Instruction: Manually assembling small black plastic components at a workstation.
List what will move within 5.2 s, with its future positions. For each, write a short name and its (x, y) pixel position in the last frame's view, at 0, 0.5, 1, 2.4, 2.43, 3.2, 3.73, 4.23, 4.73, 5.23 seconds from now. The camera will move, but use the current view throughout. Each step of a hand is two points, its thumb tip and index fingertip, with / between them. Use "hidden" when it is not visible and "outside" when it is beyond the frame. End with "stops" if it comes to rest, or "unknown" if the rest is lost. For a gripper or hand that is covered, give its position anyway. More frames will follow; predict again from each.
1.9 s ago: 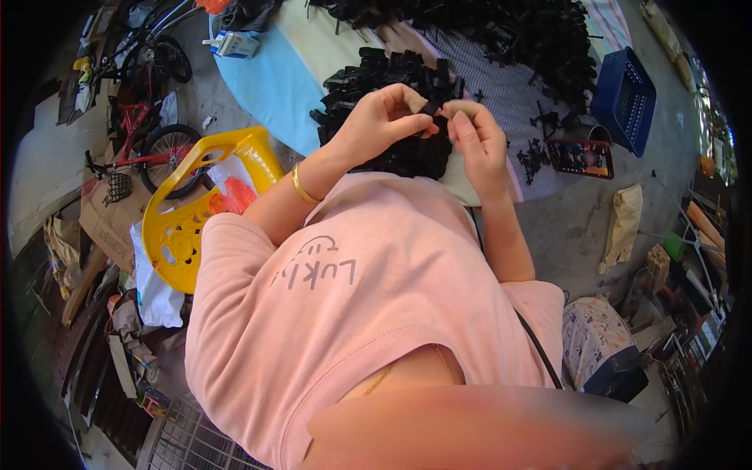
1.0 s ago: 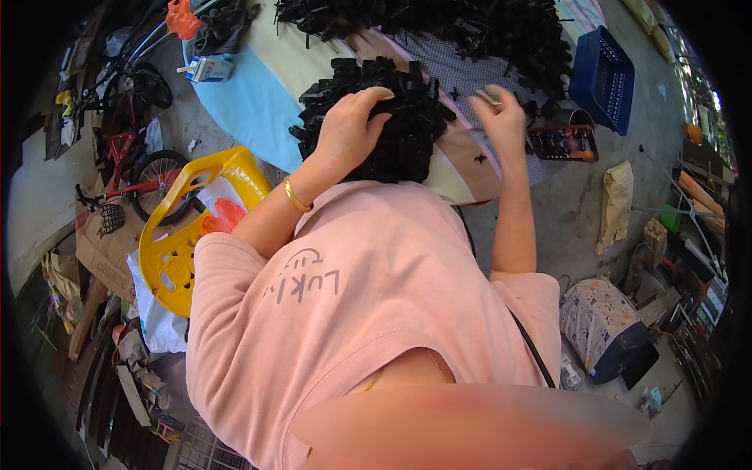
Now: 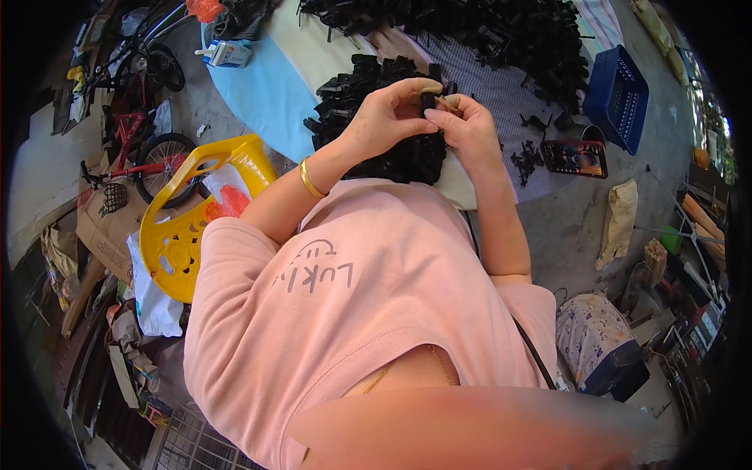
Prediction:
small metal trimming tool: (448, 106) (428, 114) (441, 149) (428, 128) (429, 127) (442, 140) (450, 149) (430, 111) (427, 117) (447, 112)
small black plastic component: (428, 103) (418, 108) (426, 114) (415, 124) (416, 123) hidden hidden hidden hidden hidden
small black plastic component: hidden hidden hidden hidden hidden hidden (436, 109) (422, 107) stops
left hand: (432, 126)/(438, 86) (425, 126)/(428, 102) (429, 130)/(430, 91) (424, 135)/(426, 115) (425, 135)/(426, 114) (408, 132)/(410, 114) (435, 136)/(449, 82) (433, 132)/(428, 97) (426, 129)/(434, 98) (421, 126)/(424, 89)
right hand: (432, 111)/(433, 107) (432, 118)/(426, 120) (437, 122)/(435, 114) (434, 131)/(431, 134) (433, 130)/(431, 133) (533, 122)/(538, 123) (443, 107)/(439, 99) (435, 116)/(430, 115) (432, 119)/(425, 124) (436, 114)/(434, 106)

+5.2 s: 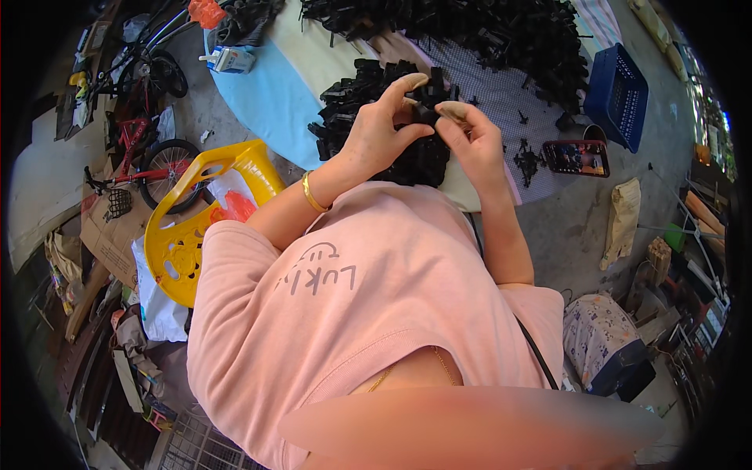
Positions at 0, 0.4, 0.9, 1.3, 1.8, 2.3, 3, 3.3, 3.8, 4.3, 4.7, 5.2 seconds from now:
small metal trimming tool: (450, 114) (449, 117) (449, 120) (432, 126) (497, 78) (475, 85) (434, 102) (430, 107) (454, 106) (451, 113) (449, 120) (432, 127)
small black plastic component: (427, 115) (445, 141) (428, 116) (422, 120) hidden hidden hidden hidden hidden hidden hidden hidden
small black plastic component: hidden hidden hidden hidden hidden (437, 80) (422, 91) (419, 98) (428, 107) (438, 134) (430, 116) (421, 121)
left hand: (425, 128)/(427, 92) (420, 164)/(443, 107) (432, 139)/(415, 125) (427, 132)/(425, 116) (408, 122)/(408, 99) (414, 80)/(420, 73) (425, 108)/(433, 79) (425, 114)/(431, 88) (422, 120)/(415, 83) (422, 152)/(439, 118) (427, 129)/(424, 117) (426, 134)/(426, 115)
right hand: (440, 116)/(437, 108) (457, 138)/(452, 123) (451, 123)/(444, 109) (436, 127)/(432, 130) (478, 71)/(481, 68) (448, 81)/(449, 78) (441, 104)/(431, 102) (435, 109)/(426, 107) (434, 113)/(431, 106) (446, 133)/(444, 116) (453, 123)/(445, 114) (437, 126)/(432, 132)

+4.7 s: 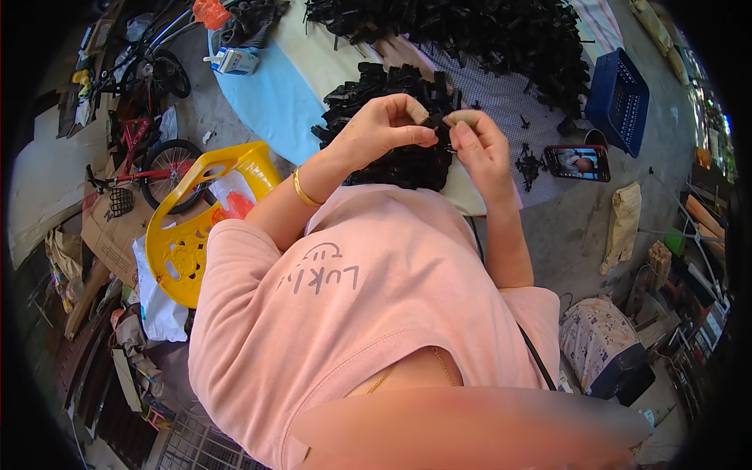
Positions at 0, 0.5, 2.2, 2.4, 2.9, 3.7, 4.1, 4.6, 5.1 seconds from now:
small metal trimming tool: (451, 125) (435, 132) hidden hidden (446, 143) (428, 146) (436, 147) (446, 149) (456, 150)
small black plastic component: hidden hidden (440, 126) (437, 126) (435, 139) (413, 149) (423, 151) (463, 168) (446, 147)
left hand: (430, 134)/(426, 122) (428, 138)/(428, 120) (433, 148)/(455, 98) (441, 143)/(462, 98) (450, 156)/(446, 123) (425, 159)/(429, 136) (420, 177)/(439, 121) (460, 170)/(459, 161) (450, 157)/(452, 137)
right hand: (456, 128)/(447, 119) (439, 131)/(435, 136) (453, 128)/(440, 112) (447, 130)/(434, 114) (456, 147)/(441, 142) (439, 154)/(427, 150) (430, 155)/(437, 143) (470, 162)/(467, 143) (469, 156)/(463, 153)

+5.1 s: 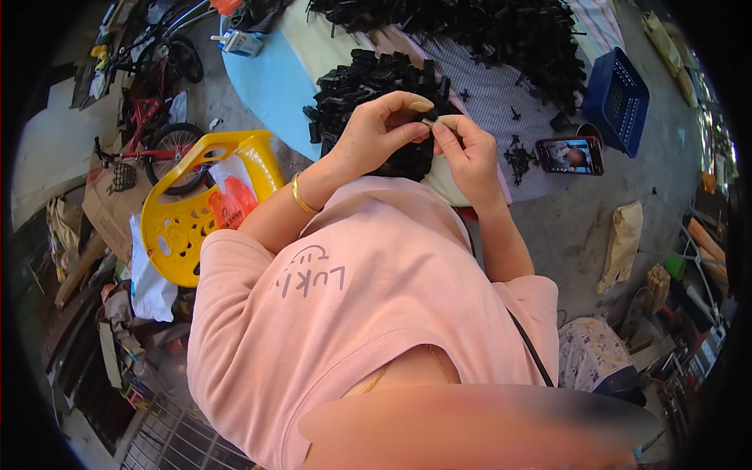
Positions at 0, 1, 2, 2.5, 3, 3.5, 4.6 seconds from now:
smartphone in red case: (570, 155) (570, 155) (545, 159) (537, 156) (537, 156) (537, 156) hidden
stainless steel mug: (585, 130) (585, 130) (585, 130) (585, 130) (589, 142) (666, 120) (604, 172)
small metal trimming tool: (430, 123) (457, 118) (484, 135) (484, 135) (484, 135) (484, 135) hidden
left hand: (421, 127)/(425, 108) (385, 101)/(396, 86) (363, 95)/(372, 86) (362, 95)/(370, 85) stops
right hand: (440, 126)/(436, 125) (460, 120)/(465, 112) (547, 187)/(549, 178) (564, 183)/(570, 183) (574, 174)/(573, 172) (601, 195)/(599, 183) (631, 237)/(657, 265)

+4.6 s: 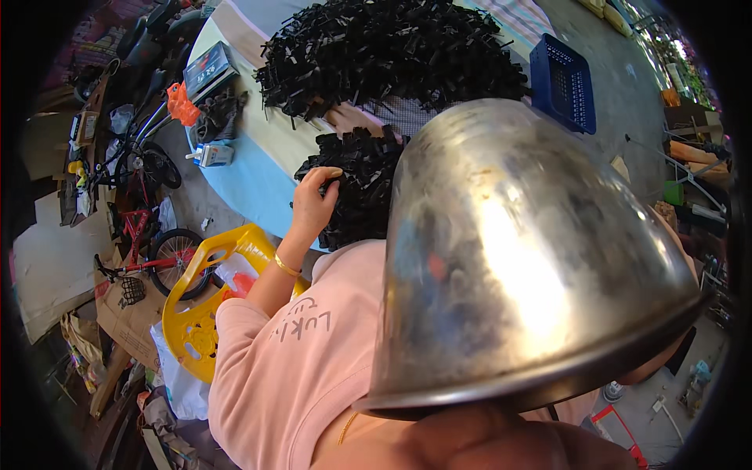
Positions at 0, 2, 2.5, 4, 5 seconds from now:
smartphone in red case: hidden hidden hidden (494, 179) (547, 141)
stainless steel mug: (529, 264) (617, 294) (540, 170) (543, 131) (543, 131)
right hand: (563, 289)/(595, 291) (593, 326)/(634, 278) (582, 218)/(569, 204) (483, 174)/(520, 155) (530, 132)/(575, 154)

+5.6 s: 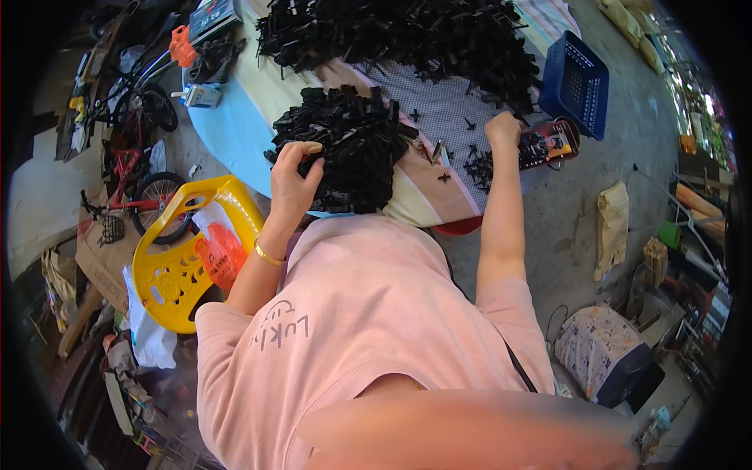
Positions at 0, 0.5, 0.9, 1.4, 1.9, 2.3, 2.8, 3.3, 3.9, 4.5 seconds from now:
small metal trimming tool: (441, 153) (441, 153) (429, 148) (415, 143) (410, 128) (353, 138) (343, 132) (339, 132) (352, 136) (353, 131)
small black plastic component: hidden (453, 108) (348, 127) (336, 127) (337, 107) (345, 118) (335, 122) (336, 127) (319, 123) (336, 136)
left hand: (318, 161)/(317, 148) (318, 150)/(319, 135) (359, 147)/(358, 101) (326, 135)/(341, 121) (335, 122)/(344, 93) (345, 131)/(353, 101) (338, 136)/(335, 109) (338, 139)/(336, 117) (316, 118)/(329, 99) (339, 157)/(349, 117)
right hand: (497, 120)/(509, 120) (457, 121)/(455, 115) (368, 130)/(359, 128) (421, 147)/(427, 140) (420, 133)/(415, 123) (345, 138)/(354, 130) (357, 128)/(349, 131) (348, 132)/(344, 138) (341, 144)/(345, 134) (338, 143)/(350, 130)

